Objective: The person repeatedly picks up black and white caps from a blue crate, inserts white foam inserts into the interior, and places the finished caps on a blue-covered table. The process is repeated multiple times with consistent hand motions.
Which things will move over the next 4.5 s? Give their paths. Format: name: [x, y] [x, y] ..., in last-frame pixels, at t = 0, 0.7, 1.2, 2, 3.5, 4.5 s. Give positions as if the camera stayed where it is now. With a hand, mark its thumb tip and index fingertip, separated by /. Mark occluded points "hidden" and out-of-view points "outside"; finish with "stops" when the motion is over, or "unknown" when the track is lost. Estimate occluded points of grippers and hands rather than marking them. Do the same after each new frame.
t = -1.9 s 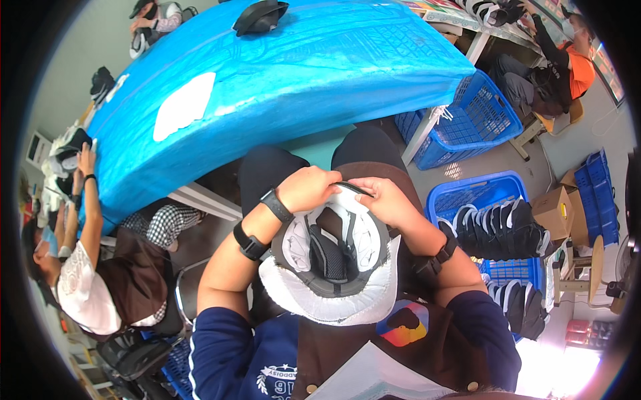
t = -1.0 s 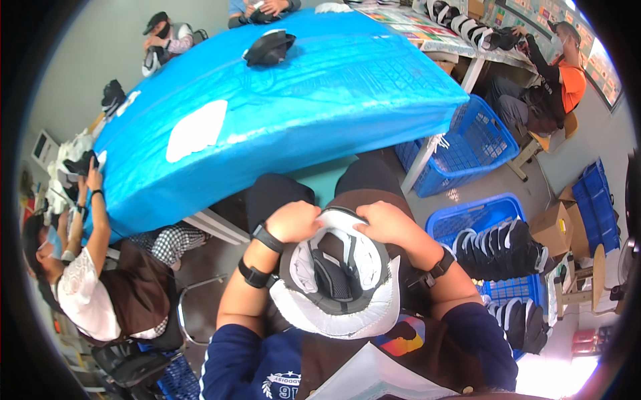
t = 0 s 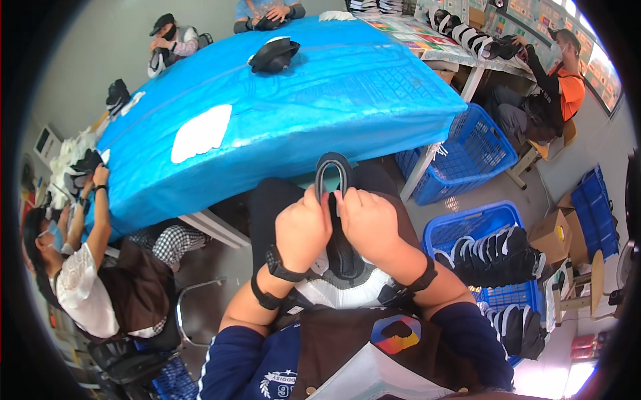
black and white shoe upper: [339, 245] [397, 204] [395, 206] [387, 197] [440, 278] [440, 274]
left hand: [325, 197]/[316, 192] [353, 234]/[373, 231] [388, 266]/[414, 262] [387, 222]/[376, 210] [227, 184]/[233, 174] [271, 190]/[273, 181]
right hand: [334, 197]/[349, 208] [479, 199]/[419, 206] [432, 237]/[426, 242] [421, 241]/[424, 224] [453, 308]/[457, 304] [449, 289]/[451, 291]

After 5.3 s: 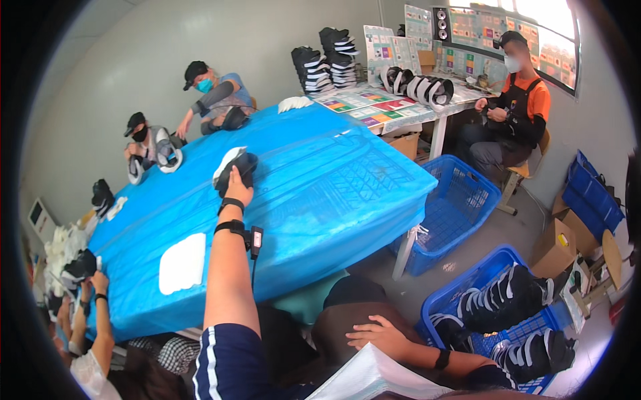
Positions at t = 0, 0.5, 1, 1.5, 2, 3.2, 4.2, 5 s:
black and white shoe upper: [235, 170] [229, 173] [276, 228] [303, 366] [358, 342] [319, 360] [317, 372] [337, 350]
left hand: [250, 188]/[231, 163] [230, 188]/[221, 183] [212, 274]/[210, 260] [265, 385]/[267, 376] [296, 373]/[266, 343] [265, 315]/[271, 298] [289, 368]/[300, 361] [304, 359]/[304, 339]
right hand: [360, 349]/[353, 345] [365, 346]/[358, 344] [365, 283]/[360, 258] [348, 359]/[339, 340] [402, 282]/[375, 276] [346, 344]/[344, 313] [328, 351]/[318, 337] [363, 321]/[358, 310]

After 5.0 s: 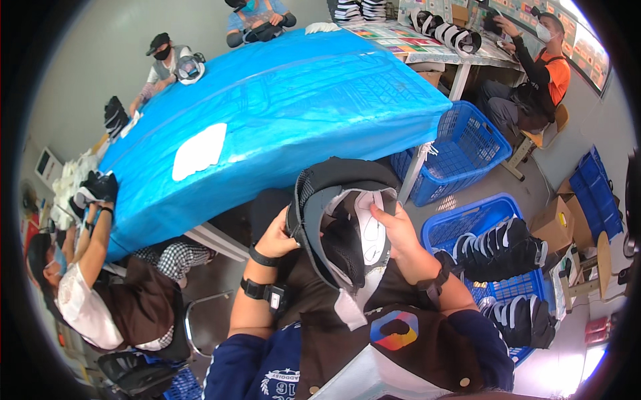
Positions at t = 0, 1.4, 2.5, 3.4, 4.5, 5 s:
black and white shoe upper: [343, 230] [338, 232] [328, 228] [323, 239] [321, 243] [326, 231]
left hand: [308, 240]/[310, 219] [274, 202]/[281, 189] [305, 230]/[305, 208] [282, 218]/[288, 198] [209, 146]/[194, 143] [201, 142]/[197, 139]
right hand: [371, 206]/[367, 196] [377, 207]/[379, 186] [344, 227]/[338, 217] [353, 223]/[352, 197] [382, 201]/[373, 198] [386, 200]/[379, 193]

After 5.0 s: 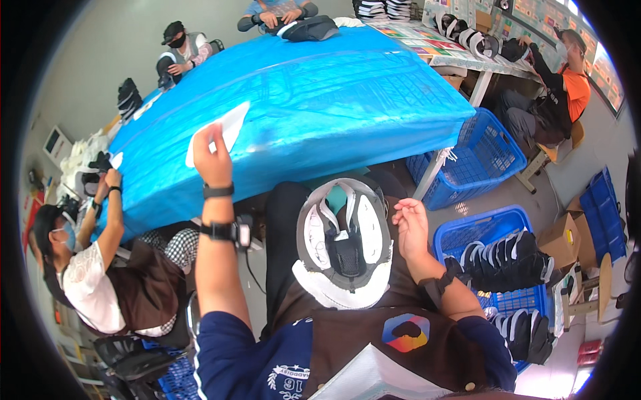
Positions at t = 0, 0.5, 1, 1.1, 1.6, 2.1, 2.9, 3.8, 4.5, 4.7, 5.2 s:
black and white shoe upper: [344, 242] [344, 242] [344, 242] [344, 242] [344, 242] [344, 242] [344, 242] [344, 258] [346, 271] [347, 276] [347, 282]
white foam insert: [226, 130] [367, 245] [339, 254] [337, 240] [354, 243] [349, 250] [349, 248] [374, 189] [346, 217] [347, 223] [347, 227]
left hand: [220, 129]/[216, 126] [358, 307]/[372, 279] [358, 306]/[342, 204] [363, 284]/[339, 211] [360, 285]/[351, 219] [347, 256]/[341, 240] [343, 246]/[345, 240] [303, 236]/[305, 205] [317, 229]/[310, 238] [321, 240]/[308, 244] [322, 246]/[309, 247]
right hand: [406, 204]/[400, 196] [378, 227]/[373, 195] [360, 248]/[368, 229] [359, 253]/[362, 233] [364, 273]/[366, 231] [372, 253]/[365, 233] [372, 251]/[368, 238] [396, 209]/[397, 210] [379, 224]/[382, 226] [380, 227]/[385, 228] [376, 237]/[383, 238]

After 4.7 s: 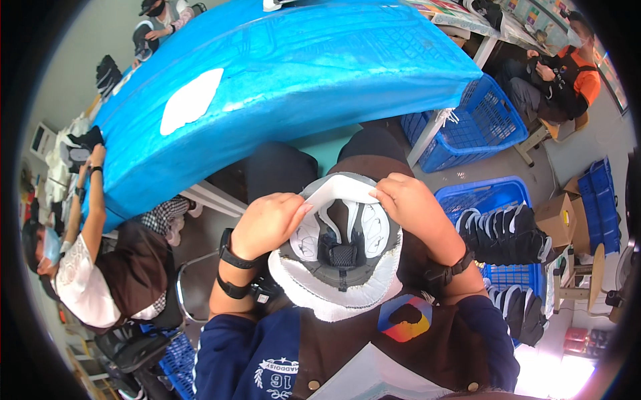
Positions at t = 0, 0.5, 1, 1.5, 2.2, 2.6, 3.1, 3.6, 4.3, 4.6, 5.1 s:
black and white shoe upper: [339, 247] [339, 252] [340, 252] [340, 249] [341, 248] [345, 244] [347, 249] [335, 247] [337, 249] [336, 244] [351, 229]
white foam insert: [339, 188] [339, 192] [341, 190] [343, 188] [343, 186] [341, 184] [339, 187] [338, 192] [336, 194] [336, 189] [359, 181]
left hand: [308, 209]/[294, 213] [310, 214]/[296, 215] [312, 210]/[298, 214] [317, 208]/[304, 211] [317, 205]/[304, 209] [317, 202]/[309, 205] [320, 206]/[311, 209] [327, 209]/[323, 194] [324, 202]/[315, 201] [320, 202]/[312, 199] [346, 184]/[342, 170]
right hand: [376, 193]/[381, 194] [371, 204]/[379, 205] [370, 204]/[376, 204] [369, 202]/[376, 203] [369, 201]/[377, 201] [365, 195]/[373, 192] [344, 184]/[341, 177] [348, 185]/[345, 178] [345, 188]/[343, 180] [347, 184]/[342, 171] [371, 174]/[356, 168]

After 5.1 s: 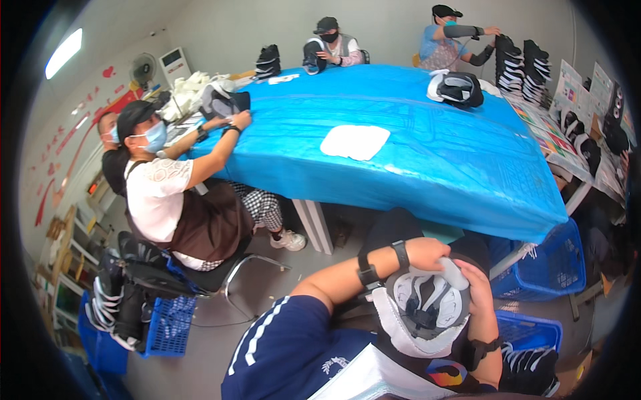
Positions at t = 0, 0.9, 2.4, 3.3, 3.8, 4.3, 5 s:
black and white shoe upper: [426, 305] [403, 308] [423, 263] [416, 288] [416, 296] [417, 304] [404, 312]
white foam insert: [451, 272] [438, 273] hidden [428, 256] [426, 261] [438, 269] [434, 269]
black and white shoe upper: hidden [501, 110] [494, 105] [293, 59] [250, 107] stops
left hand: [441, 270]/[442, 258] [430, 269]/[431, 263] [482, 125]/[483, 109] [303, 101]/[286, 79] [388, 147]/[392, 125] [449, 263]/[460, 249] [424, 265]/[438, 260]
right hand: [463, 270]/[454, 262] [451, 274]/[443, 263] [449, 261]/[443, 252] [451, 264]/[446, 254] [449, 269]/[446, 257] [450, 273]/[448, 258] [442, 279]/[450, 268]

